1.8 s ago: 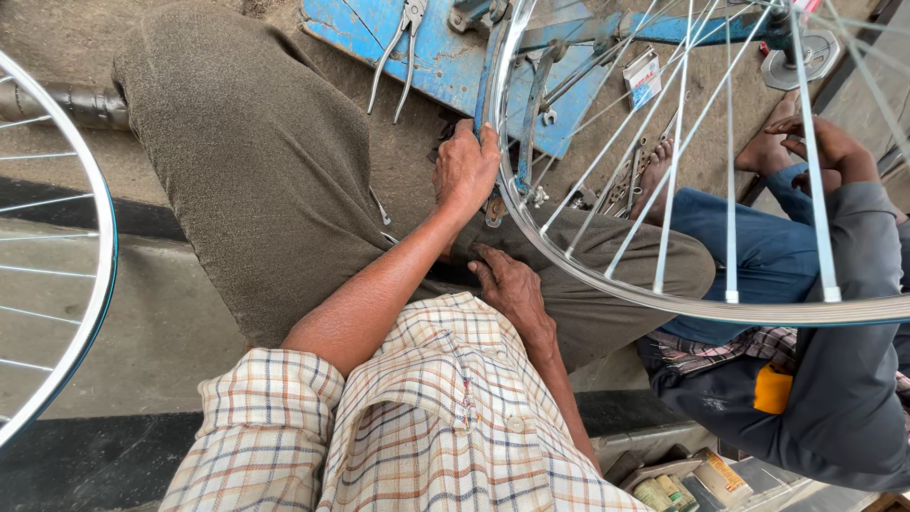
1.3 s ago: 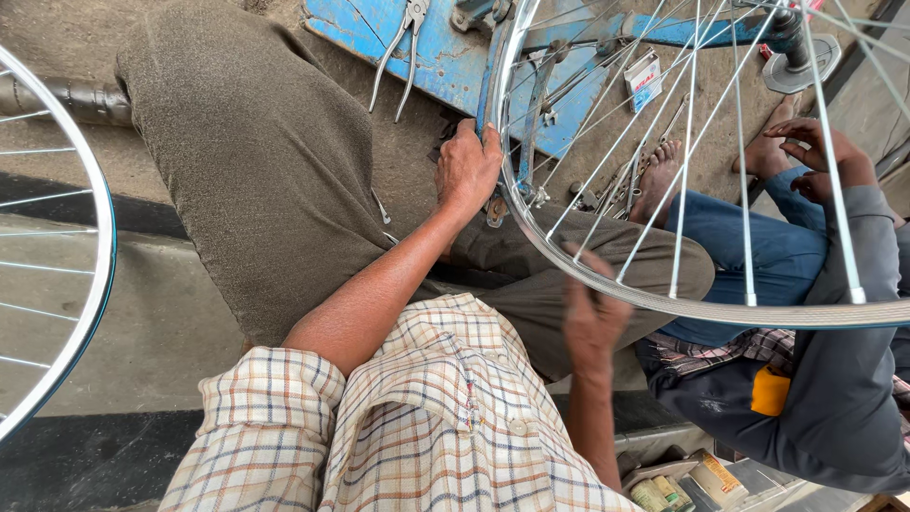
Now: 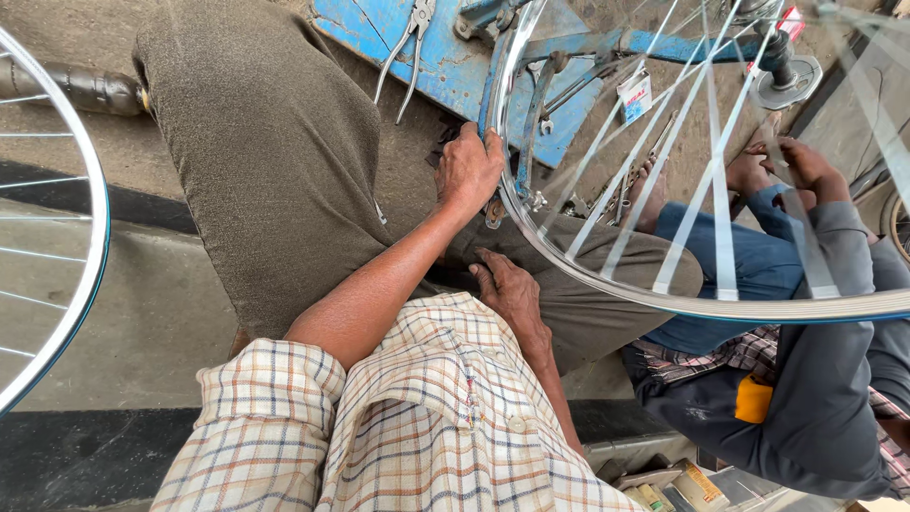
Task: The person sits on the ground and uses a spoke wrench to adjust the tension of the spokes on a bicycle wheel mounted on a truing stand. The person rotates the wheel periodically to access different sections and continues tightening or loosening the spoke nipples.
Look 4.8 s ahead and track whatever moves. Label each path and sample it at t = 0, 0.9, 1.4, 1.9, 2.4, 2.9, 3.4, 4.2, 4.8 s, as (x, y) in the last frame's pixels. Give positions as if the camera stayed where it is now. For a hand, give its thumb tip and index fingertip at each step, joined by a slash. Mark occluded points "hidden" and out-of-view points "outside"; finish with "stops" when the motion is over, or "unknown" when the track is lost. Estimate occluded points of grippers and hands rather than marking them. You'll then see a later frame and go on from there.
right hand: (473, 269)/(479, 252) (560, 227)/(562, 219) (866, 345)/(834, 282) (487, 270)/(492, 253) (496, 263)/(502, 245) (504, 259)/(514, 240) (507, 258)/(516, 239) (515, 254)/(524, 243) (531, 239)/(539, 220)

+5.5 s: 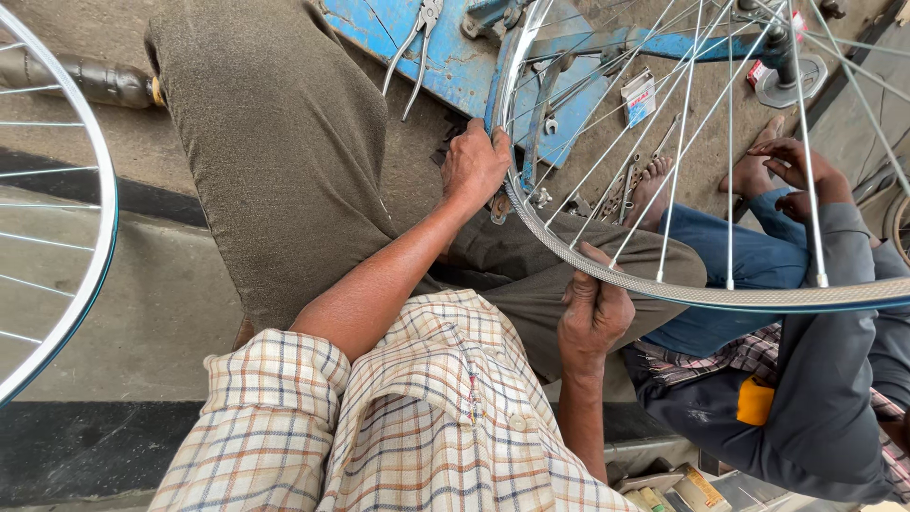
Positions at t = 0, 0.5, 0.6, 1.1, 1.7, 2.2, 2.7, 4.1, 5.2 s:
blue-rimmed bicycle wheel: (718, 137) (712, 138) (710, 134) (706, 145) (697, 151) (694, 152) (684, 159) stops
ring-shaped metal spoke wrench: hidden hidden hidden hidden (564, 162) (558, 154) (552, 150) (555, 157) (539, 158)
left hand: (500, 130)/(486, 136) (503, 126)/(480, 130) (511, 121)/(479, 129) (592, 112)/(585, 28) (565, 142)/(565, 70) (559, 134)/(554, 69) (558, 137)/(553, 76) (553, 142)/(544, 77) (545, 151)/(550, 79)
right hand: (578, 267)/(585, 247) (555, 255)/(566, 234) (547, 249)/(551, 234) (564, 245)/(562, 230) (570, 174)/(580, 150) (563, 165)/(573, 141) (558, 161)/(570, 137) (557, 167)/(570, 153) (539, 171)/(551, 153)

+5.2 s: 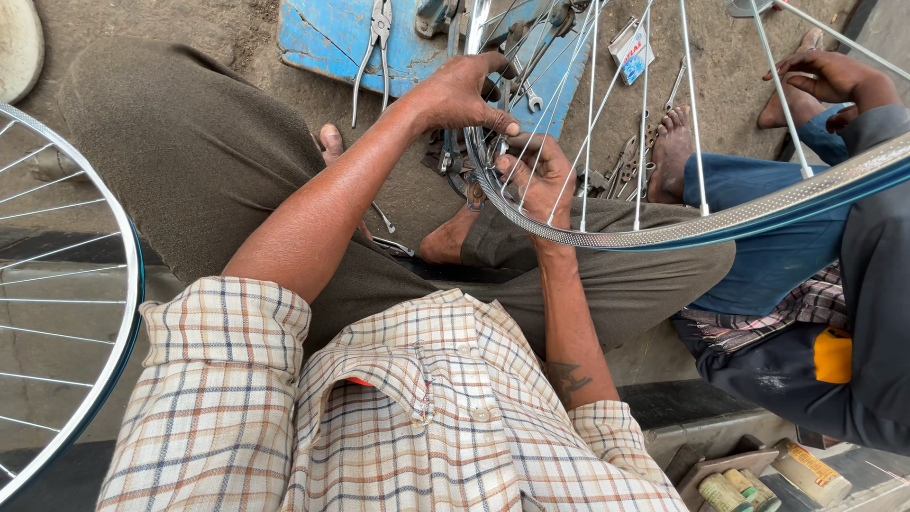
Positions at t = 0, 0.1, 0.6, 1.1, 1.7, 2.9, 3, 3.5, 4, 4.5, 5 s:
blue-rimmed bicycle wheel: (661, 102) (663, 104) (665, 110) (663, 111) (663, 114) (655, 109) (656, 108) (662, 99) (660, 92) (658, 90) (687, 49)
ring-shaped metal spoke wrench: (498, 148) (500, 148) (500, 147) (496, 145) (497, 143) (505, 144) (502, 148) (504, 162) (508, 173) (502, 178) (508, 185)
left hand: (513, 138)/(507, 65) (514, 138)/(510, 68) (515, 136)/(510, 65) (513, 142)/(508, 69) (514, 141)/(509, 72) (506, 117)/(497, 40) (512, 119)/(498, 37) (517, 145)/(517, 129) (504, 162)/(495, 137) (524, 155)/(499, 145) (530, 179)/(525, 162)
right hand: (499, 161)/(510, 140) (497, 159)/(509, 133) (495, 160)/(499, 139) (482, 160)/(511, 150) (479, 149)/(491, 147) (510, 148)/(521, 131) (510, 150)/(519, 136) (506, 156)/(514, 144) (517, 182)/(520, 162) (526, 166)/(512, 156) (538, 177)/(521, 170)

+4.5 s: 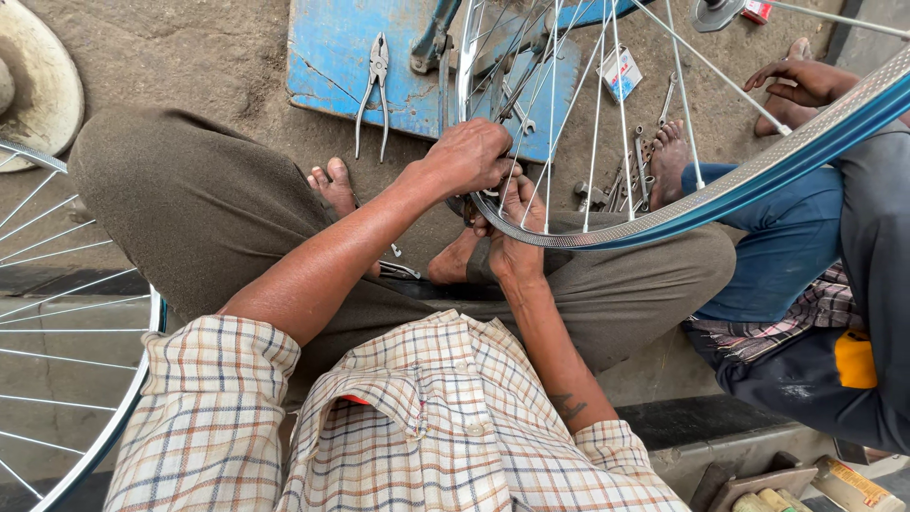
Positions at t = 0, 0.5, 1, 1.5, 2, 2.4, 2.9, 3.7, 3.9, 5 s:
blue-rimmed bicycle wheel: (640, 97) (659, 57) outside outside outside outside outside outside outside (589, 103)
ring-shaped metal spoke wrench: (492, 193) (498, 201) (504, 208) (511, 215) (508, 208) (507, 205) (513, 206) hidden hidden hidden
left hand: (515, 170)/(490, 162) (519, 193)/(514, 176) (513, 208)/(516, 187) (505, 178)/(474, 172) (516, 153)/(483, 105) (520, 174)/(490, 121) (523, 182)/(497, 129) (522, 166)/(499, 115) (522, 163)/(491, 108) (567, 117)/(542, 77)
right hand: (514, 181)/(500, 172) (526, 191)/(509, 185) (535, 208)/(529, 180) (502, 209)/(499, 181) (516, 213)/(516, 176) (523, 201)/(512, 170) (533, 200)/(513, 176) (507, 177)/(497, 167) (553, 185)/(547, 168) (656, 377)/(670, 365)

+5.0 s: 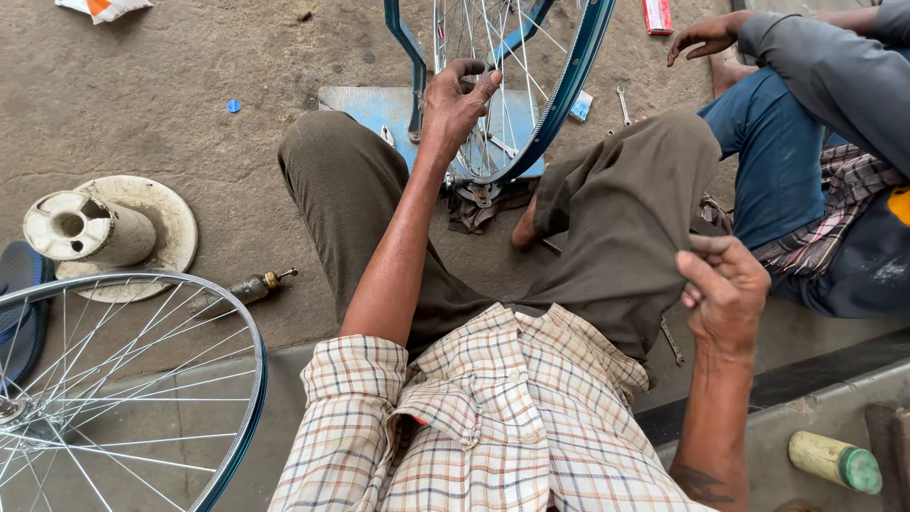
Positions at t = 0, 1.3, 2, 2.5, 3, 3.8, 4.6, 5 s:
blue-rimmed bicycle wheel: (515, 64) (489, 12) (376, 89) (411, 66) (487, 23) (352, 95) (366, 90) (371, 87)
left hand: (498, 76)/(478, 66) (511, 117)/(497, 41) (441, 198)/(433, 164) (437, 107)/(427, 79) outside/(512, 3) (429, 219)/(427, 196) (438, 208)/(436, 182) (444, 205)/(442, 178)
right hand: (680, 260)/(689, 245) (569, 99)/(567, 97) (572, 109)/(571, 111) (584, 106)/(581, 111) (587, 105)/(585, 109) (585, 111)/(585, 113) (583, 110)/(583, 112) (579, 108)/(577, 110)

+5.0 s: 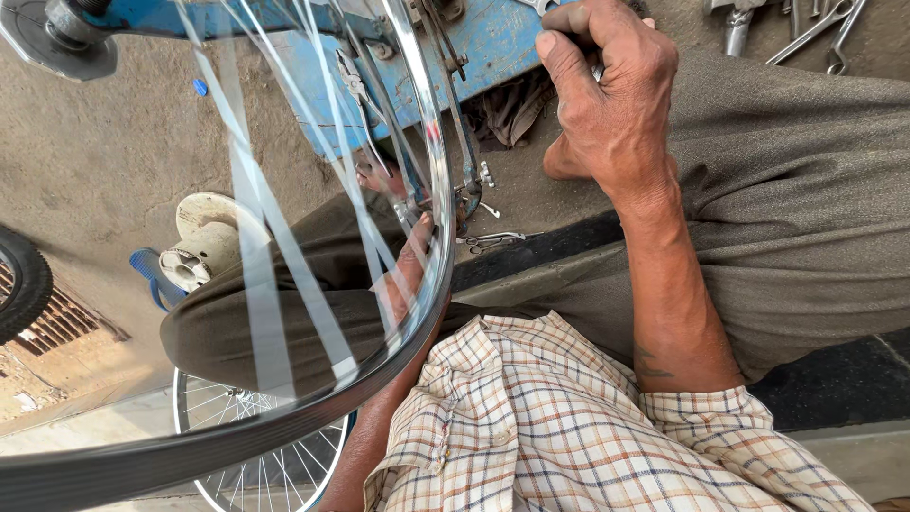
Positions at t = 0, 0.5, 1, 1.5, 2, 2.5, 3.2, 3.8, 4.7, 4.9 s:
blue-rimmed bicycle wheel: (249, 213) (250, 212) (252, 205) (251, 206) (241, 198) (612, 72) (344, 122) (133, 256) outside outside
ring-shaped metal spoke wrench: (597, 71) (586, 77) (581, 71) (576, 74) hidden hidden hidden hidden hidden hidden
left hand: (419, 273)/(401, 238) (417, 268)/(397, 232) (423, 273)/(402, 239) (421, 269)/(398, 235) (439, 269)/(421, 234) (544, 358)/(541, 332) (500, 282)/(506, 257) (409, 117)/(443, 142) (402, 136)/(421, 123) (402, 135)/(421, 121)
right hand: (546, 38)/(546, 38) (540, 46)/(541, 47) (533, 40)/(535, 42) (526, 48)/(531, 42) (520, 76)/(529, 68) (660, 247)/(667, 238) (461, 309)/(488, 242) (139, 433)/(163, 302) (500, 250)/(506, 229) (497, 250)/(504, 229)

